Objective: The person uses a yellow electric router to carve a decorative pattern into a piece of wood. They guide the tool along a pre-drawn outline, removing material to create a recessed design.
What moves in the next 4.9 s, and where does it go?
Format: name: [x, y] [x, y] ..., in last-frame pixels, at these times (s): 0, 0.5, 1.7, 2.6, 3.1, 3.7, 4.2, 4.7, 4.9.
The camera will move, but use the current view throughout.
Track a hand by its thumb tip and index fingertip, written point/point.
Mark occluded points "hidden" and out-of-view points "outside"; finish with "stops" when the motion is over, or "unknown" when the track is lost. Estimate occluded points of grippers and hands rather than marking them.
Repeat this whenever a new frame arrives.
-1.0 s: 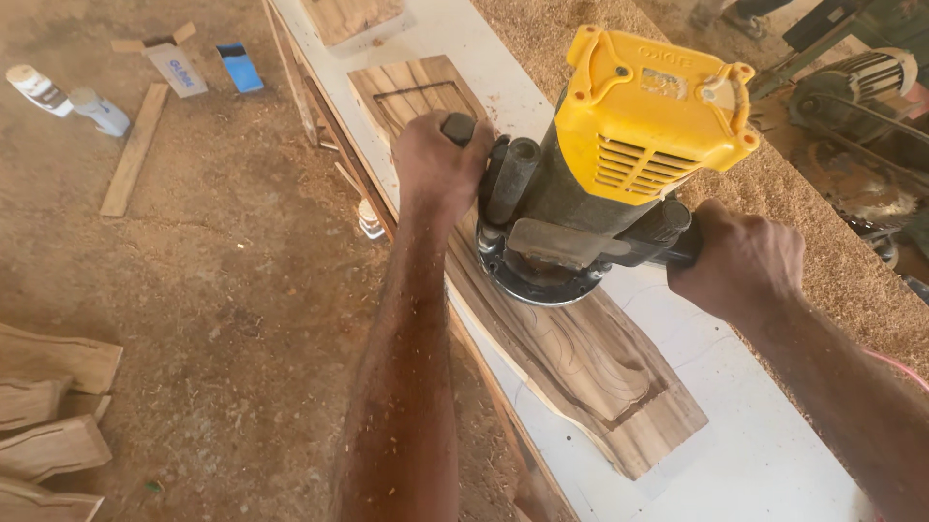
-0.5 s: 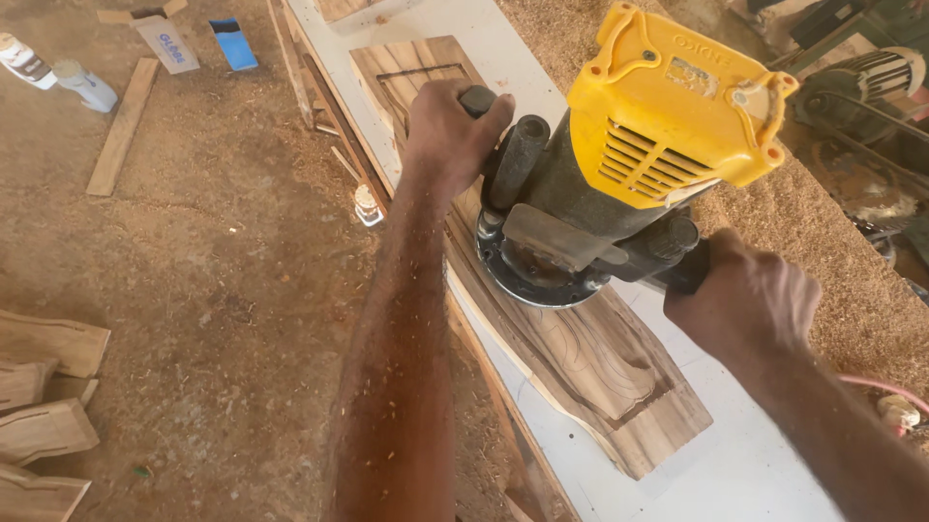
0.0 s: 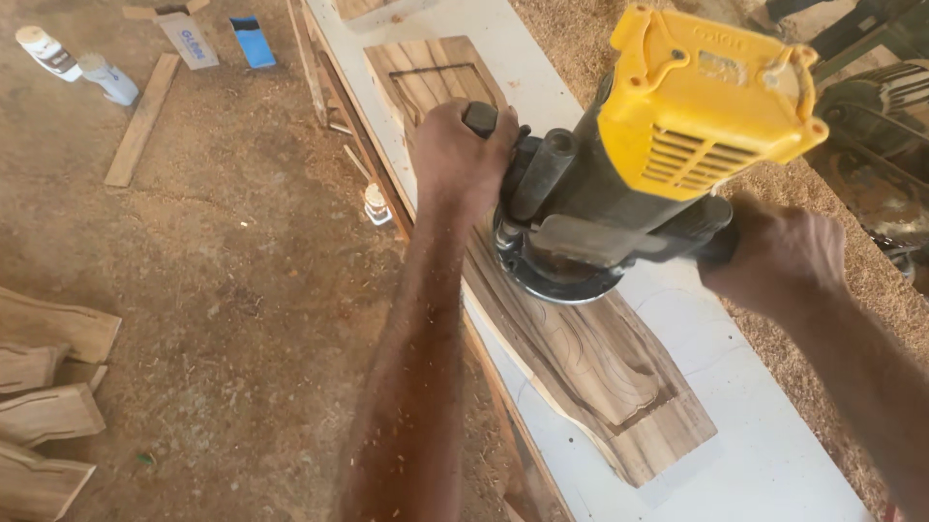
left hand: [511, 117]/[489, 138] [510, 113]/[492, 136] [530, 95]/[518, 125] [536, 91]/[524, 115] [536, 90]/[524, 108] [536, 91]/[527, 105] [520, 101]/[502, 129] [512, 118]/[491, 146] [512, 123]/[493, 150]
right hand: [710, 251]/[731, 237] [711, 229]/[729, 205] [716, 274]/[759, 269] [699, 291]/[745, 286] [702, 301]/[744, 300] [688, 309]/[736, 305] [694, 297]/[736, 301] [707, 270]/[742, 278] [712, 276]/[742, 270]

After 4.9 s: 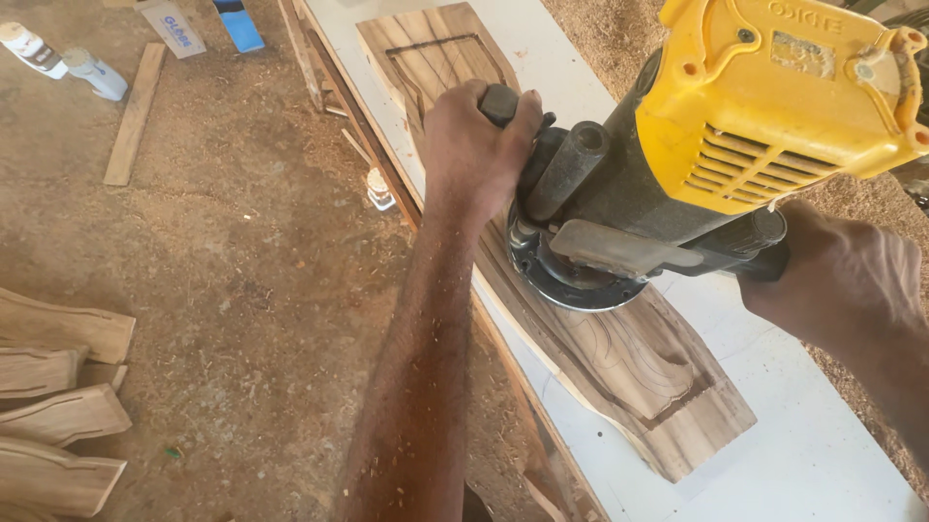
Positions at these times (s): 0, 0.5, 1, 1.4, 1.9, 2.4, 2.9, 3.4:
left hand: [531, 101]/[509, 133] [530, 118]/[511, 145] [516, 103]/[502, 122] [511, 114]/[504, 123] [507, 106]/[496, 120] [486, 124]/[478, 140] [465, 127]/[461, 150] [456, 111]/[456, 136]
right hand: [750, 256]/[784, 249] [766, 254]/[789, 240] [743, 216]/[763, 213] [745, 216]/[759, 207] [732, 199]/[751, 190] [723, 201]/[741, 201] [712, 200]/[728, 195] [713, 177]/[727, 174]

